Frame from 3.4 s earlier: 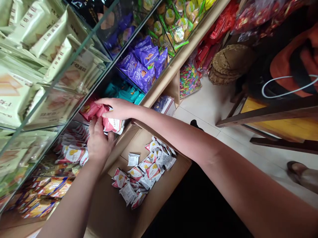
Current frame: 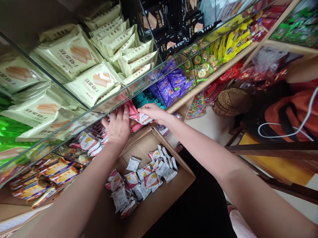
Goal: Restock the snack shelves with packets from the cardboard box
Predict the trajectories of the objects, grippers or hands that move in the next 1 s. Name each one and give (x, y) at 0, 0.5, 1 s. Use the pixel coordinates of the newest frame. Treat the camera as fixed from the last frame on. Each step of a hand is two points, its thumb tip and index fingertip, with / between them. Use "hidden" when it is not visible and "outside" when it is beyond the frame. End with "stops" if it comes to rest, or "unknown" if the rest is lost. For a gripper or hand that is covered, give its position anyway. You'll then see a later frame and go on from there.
white and red snack packet: (143, 118) (145, 126) (142, 124)
right hand: (137, 110)/(140, 113) (139, 118)/(138, 116) (138, 117)/(140, 118)

